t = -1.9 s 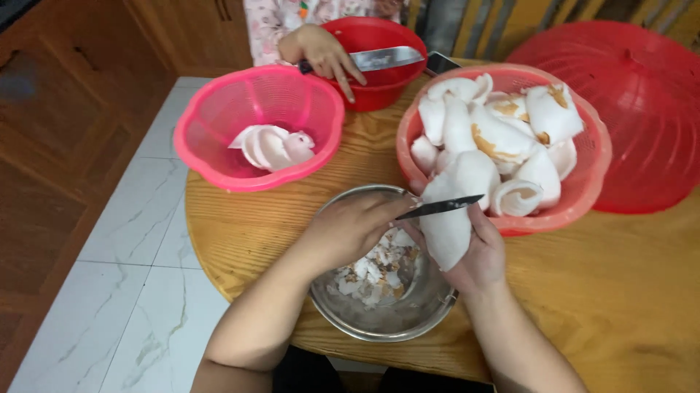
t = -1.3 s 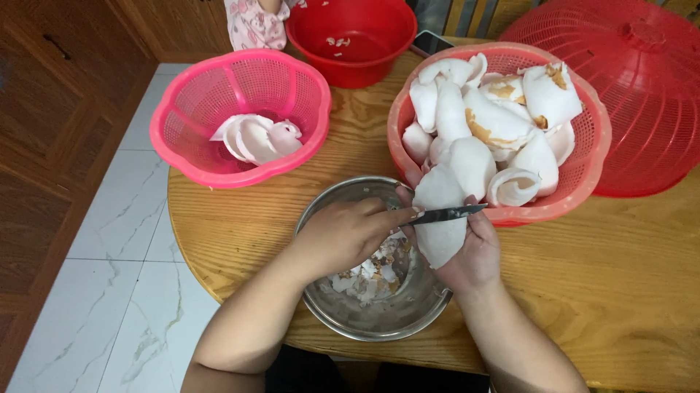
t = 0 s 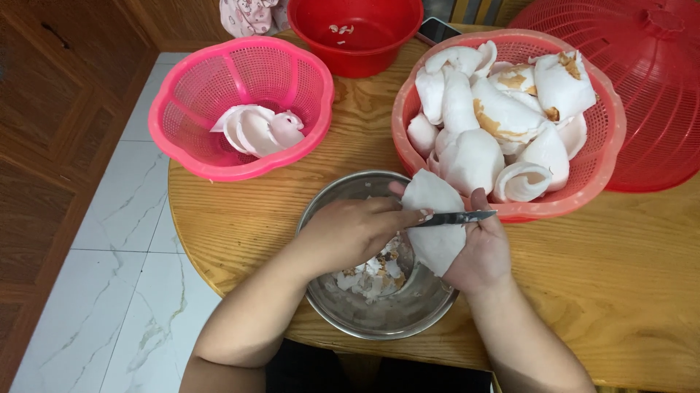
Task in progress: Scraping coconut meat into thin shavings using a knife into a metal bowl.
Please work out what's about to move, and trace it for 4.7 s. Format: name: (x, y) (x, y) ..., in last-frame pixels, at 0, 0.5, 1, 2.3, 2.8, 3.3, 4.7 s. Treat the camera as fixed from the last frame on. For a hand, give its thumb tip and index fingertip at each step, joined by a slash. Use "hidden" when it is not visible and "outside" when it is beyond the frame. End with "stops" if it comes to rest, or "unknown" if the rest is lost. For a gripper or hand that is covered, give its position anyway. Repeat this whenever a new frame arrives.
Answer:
small kitchen knife: (437, 219) (435, 224) (433, 230) (434, 248) (438, 235) (439, 239) (431, 252)
white piece of coconut meat: (435, 222) (441, 219) (443, 224) (452, 225) (452, 221) (454, 222) (460, 221)
left hand: (396, 226)/(426, 214) (394, 228)/(422, 219) (399, 234)/(419, 227) (409, 246)/(429, 238) (400, 237)/(427, 232) (403, 241)/(424, 235) (403, 249)/(422, 241)
right hand: (477, 180)/(420, 171) (473, 186)/(424, 169) (474, 187)/(430, 171) (477, 185)/(440, 172) (485, 181)/(447, 164) (485, 182)/(453, 167) (489, 184)/(460, 168)

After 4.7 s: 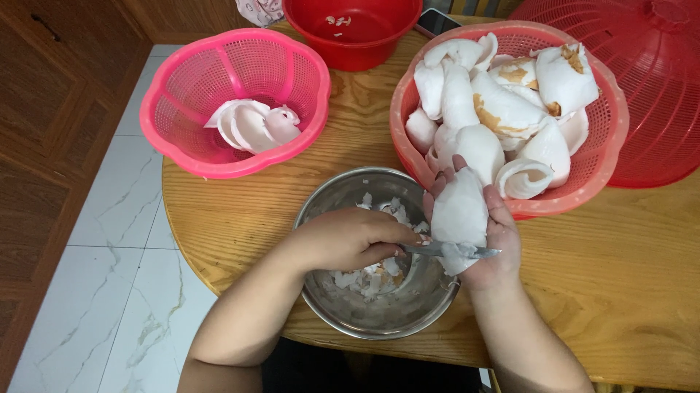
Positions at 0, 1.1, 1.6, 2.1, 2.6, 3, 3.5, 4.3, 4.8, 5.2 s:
small kitchen knife: (430, 250) (426, 256) (415, 254) (399, 254) (386, 241) (386, 238) (363, 219) (356, 213) (355, 209) (353, 207)
white piece of coconut meat: (459, 218) (453, 221) (456, 218) (449, 219) (444, 208) (446, 210) (464, 216) (429, 220) (429, 218) (438, 206)
left hand: (402, 247)/(421, 240) (402, 255)/(423, 249) (391, 251)/(411, 245) (369, 250)/(391, 245) (343, 231)/(370, 232) (346, 226)/(376, 236) (334, 217)/(356, 212) (328, 218)/(357, 212) (328, 215)/(355, 207) (327, 211)/(348, 201)
right hand: (489, 181)/(459, 164) (481, 178)/(452, 160) (486, 180)/(455, 155) (482, 179)/(447, 157) (485, 169)/(438, 151) (492, 171)/(447, 149) (445, 227)/(460, 166) (408, 241)/(396, 209) (409, 239)/(406, 192) (424, 216)/(430, 181)

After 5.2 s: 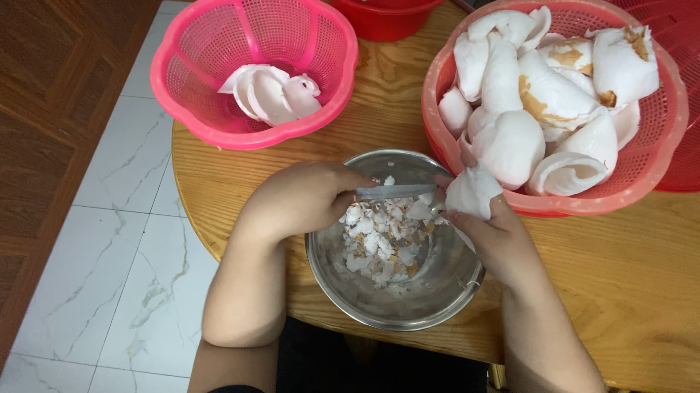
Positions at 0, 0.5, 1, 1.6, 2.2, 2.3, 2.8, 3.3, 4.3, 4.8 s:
small kitchen knife: (381, 192) (445, 195) (463, 204) (464, 212) (464, 222) (462, 223) (460, 229) (458, 236) (460, 248) (457, 257)
white piece of coconut meat: (471, 198) (455, 217) (470, 217) (474, 222) stops
left hand: (354, 195)/(375, 186) (398, 191)/(436, 178) (413, 206)/(449, 195) (418, 214)/(449, 203) (427, 222)/(455, 209) (424, 222)/(454, 212) (420, 225)/(453, 219) (421, 229)/(453, 225) (422, 234)/(454, 236) (420, 241)/(452, 247)
right hand: (456, 208)/(463, 169) (531, 167)/(439, 158) (548, 173)/(454, 161) (557, 178)/(459, 160) (510, 188)/(469, 182) (510, 177)/(465, 158) (505, 191)/(467, 178) (508, 182)/(465, 189) (500, 172)/(470, 174) (495, 170)/(463, 165)

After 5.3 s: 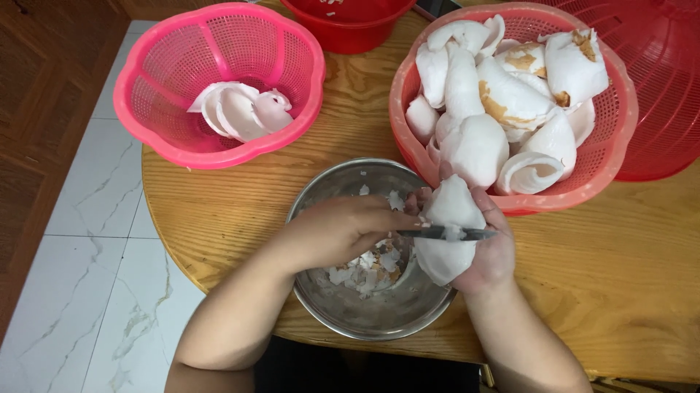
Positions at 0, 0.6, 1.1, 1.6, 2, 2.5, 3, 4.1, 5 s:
small kitchen knife: (429, 231) (433, 253) (398, 221) (369, 198) (348, 182) (358, 148) (371, 161) (422, 242) (416, 226)
white piece of coconut meat: (450, 227) (448, 226) (480, 217) (406, 235) (409, 233) (406, 254) (395, 252) (435, 204) (431, 211)
left hand: (386, 227)/(419, 222) (395, 243)/(428, 243) (371, 224)/(404, 205) (347, 210)/(365, 187) (329, 194)/(342, 175) (339, 178)/(349, 148) (349, 186)/(367, 160) (393, 245)/(418, 201) (390, 236)/(413, 193)
right hand: (475, 181)/(436, 177) (473, 176)/(438, 171) (544, 194)/(490, 163) (400, 249)/(389, 192) (398, 251)/(403, 203) (407, 222)/(375, 214) (389, 247)/(372, 214) (407, 247)/(422, 177) (408, 243)/(406, 197)

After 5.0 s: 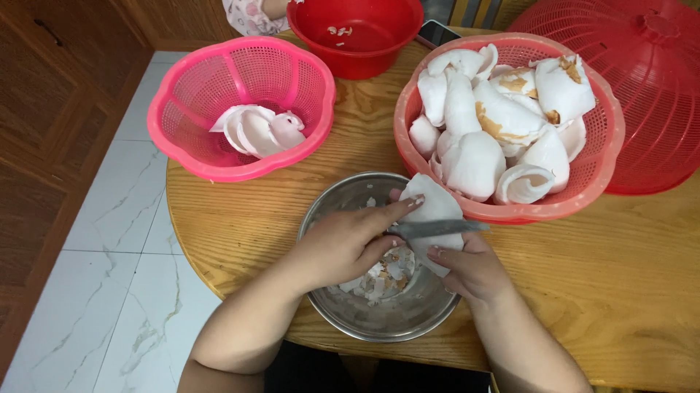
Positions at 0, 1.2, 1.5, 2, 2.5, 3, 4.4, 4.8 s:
small kitchen knife: (420, 229) (437, 240) (432, 222) (441, 234) (408, 174) (426, 215) (423, 226) (422, 238)
white piece of coconut meat: (434, 218) (430, 206) (424, 205) (454, 197) (438, 206) (437, 210) (434, 214) (429, 216)
left hand: (397, 239)/(417, 200) (399, 247)/(420, 242) (389, 233)/(411, 226) (397, 245)/(416, 238) (384, 205)/(396, 185) (389, 227)/(404, 219) (382, 234)/(401, 229) (382, 242)/(400, 238)
right hand: (414, 249)/(411, 206) (400, 226)/(396, 213) (429, 248)/(415, 227) (432, 241)/(438, 177) (420, 251)/(433, 179) (402, 234)/(414, 189) (405, 242)/(410, 201) (407, 247)/(412, 199)

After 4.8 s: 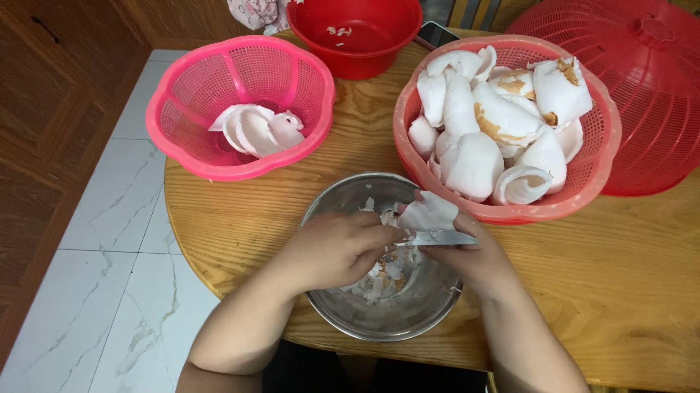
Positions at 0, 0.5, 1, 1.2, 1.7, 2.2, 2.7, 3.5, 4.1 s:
small kitchen knife: (422, 238) (417, 225) (422, 237) (421, 233) (417, 224) (421, 229) (420, 220) (413, 223) (416, 226)
white piece of coconut meat: (429, 216) (424, 231) (419, 218) (420, 220) (419, 233) stops
left hand: (382, 242)/(401, 239) (375, 232)/(396, 227) (386, 243)/(402, 239) (385, 236)/(398, 234) (376, 231)/(396, 229) (384, 235)/(398, 233) (381, 228)/(399, 225) (375, 229)/(393, 224) (378, 233)/(397, 227)
right hand: (407, 247)/(411, 199) (412, 254)/(401, 222) (403, 252)/(404, 206) (401, 255)/(402, 208) (398, 252)/(390, 227) (398, 251)/(400, 210) (404, 258)/(399, 225) stops

